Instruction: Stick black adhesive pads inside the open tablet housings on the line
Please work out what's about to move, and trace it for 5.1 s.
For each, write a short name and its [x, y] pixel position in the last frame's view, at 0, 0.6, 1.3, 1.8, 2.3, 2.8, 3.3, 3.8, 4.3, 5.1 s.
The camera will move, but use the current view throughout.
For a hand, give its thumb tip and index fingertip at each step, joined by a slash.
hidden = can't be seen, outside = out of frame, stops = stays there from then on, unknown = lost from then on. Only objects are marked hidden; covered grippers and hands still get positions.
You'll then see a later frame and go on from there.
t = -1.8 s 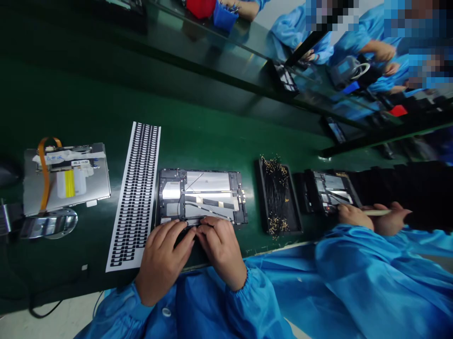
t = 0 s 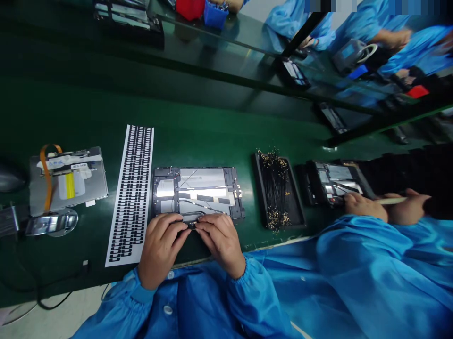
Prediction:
left hand: [185, 230]/[187, 227] [183, 233]/[191, 226] [187, 231]/[192, 227] [187, 235]/[191, 226] [186, 234]/[191, 227] [179, 250]/[184, 239] [103, 295]/[107, 284] [106, 275]/[114, 259] [112, 269]/[116, 254] [216, 258]/[220, 259]
right hand: [200, 230]/[195, 226] [200, 230]/[195, 225] [200, 230]/[192, 223] [203, 239]/[199, 228] [201, 230]/[194, 224] [205, 238]/[198, 225] [182, 257]/[175, 244] [119, 263]/[121, 265] [120, 257]/[124, 255] [231, 267]/[223, 262]

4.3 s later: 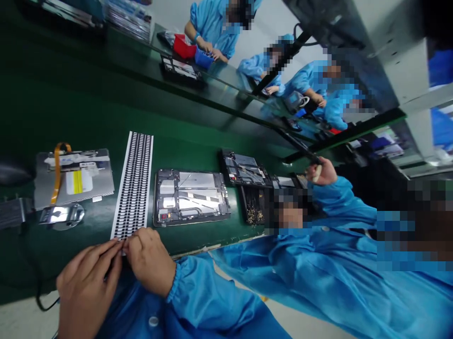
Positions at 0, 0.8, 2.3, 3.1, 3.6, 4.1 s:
white sheet of black adhesive pads: [134, 186] [144, 184] stops
left hand: [120, 258]/[124, 244] [215, 239]/[217, 241] [210, 228]/[213, 219] [212, 221]/[214, 219] [214, 218]/[214, 219] [209, 224]/[212, 219]
right hand: [125, 249]/[128, 248] [226, 245]/[221, 239] [216, 219]/[213, 218] [221, 220]/[218, 217] [221, 220]/[218, 217] [220, 228]/[219, 213]

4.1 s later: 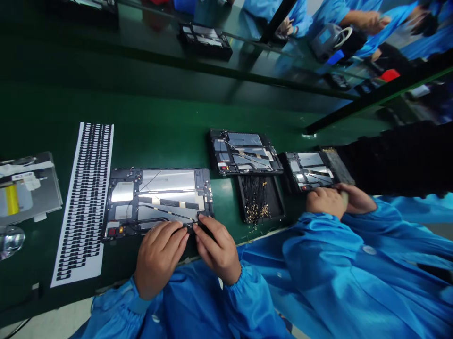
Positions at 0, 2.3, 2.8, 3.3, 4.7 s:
open tablet housing: [159, 202] outside outside outside outside
open tablet housing: [245, 153] [245, 153] [238, 142] [178, 173] [177, 183]
white sheet of black adhesive pads: [85, 202] [85, 202] [85, 202] [85, 202] [92, 212]
right hand: [201, 239]/[193, 226] [118, 70]/[126, 74] [260, 127]/[264, 125] [215, 145]/[216, 146] [65, 301]/[69, 296]

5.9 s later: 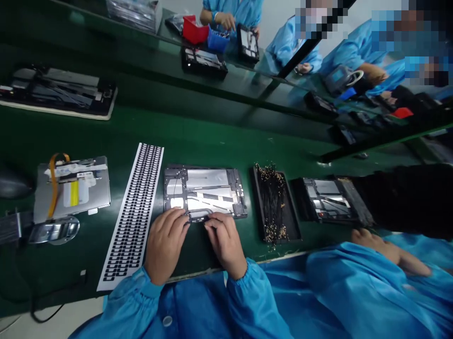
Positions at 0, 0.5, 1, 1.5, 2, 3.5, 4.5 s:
left hand: [186, 226]/[189, 220] [186, 226]/[190, 222] [191, 229]/[198, 219] [196, 228]/[200, 221] [196, 225]/[201, 223] [196, 229]/[200, 222] [97, 296]/[103, 273]
right hand: [208, 227]/[204, 224] [203, 225]/[200, 222] [202, 224]/[197, 220] [209, 226]/[205, 220] [208, 226]/[203, 222] [205, 232]/[201, 219] [108, 287]/[110, 285]

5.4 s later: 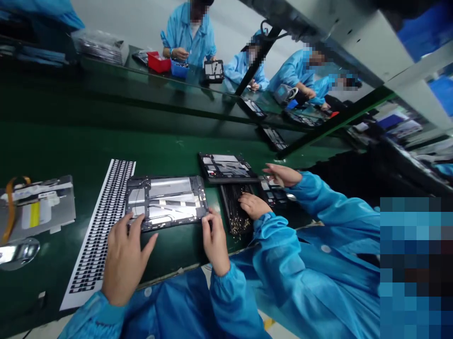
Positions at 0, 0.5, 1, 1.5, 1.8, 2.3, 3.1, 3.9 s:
open tablet housing: [167, 202] [152, 216] stops
left hand: [154, 234]/[144, 216] [167, 250]/[174, 240] [166, 254]/[173, 242] [169, 251]/[176, 240] [173, 246]/[177, 240] [174, 244]/[179, 241] [174, 244]/[178, 241] [163, 249]/[164, 247]
right hand: [206, 221]/[203, 223] [183, 242]/[178, 241] [179, 242]/[175, 241] [184, 243]/[179, 237] [185, 242]/[181, 237] [186, 242]/[181, 239] [186, 242]/[179, 237] [185, 250]/[178, 235]

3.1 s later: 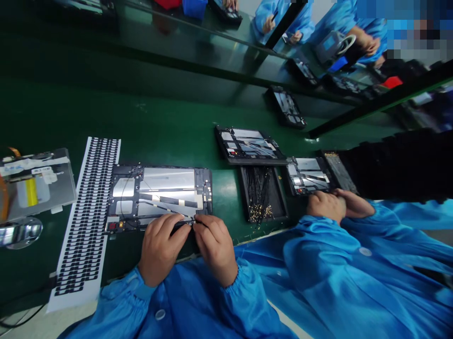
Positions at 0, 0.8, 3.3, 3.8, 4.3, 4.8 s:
open tablet housing: [251, 146] [251, 146] [192, 141] [177, 189] [182, 194] [182, 194]
left hand: [185, 231]/[189, 229] [173, 239]/[175, 238] unknown
right hand: [198, 231]/[190, 225] [196, 238]/[190, 224] [232, 128]/[235, 125] [220, 185]/[213, 176] [102, 315]/[99, 314] [81, 301]/[81, 300]

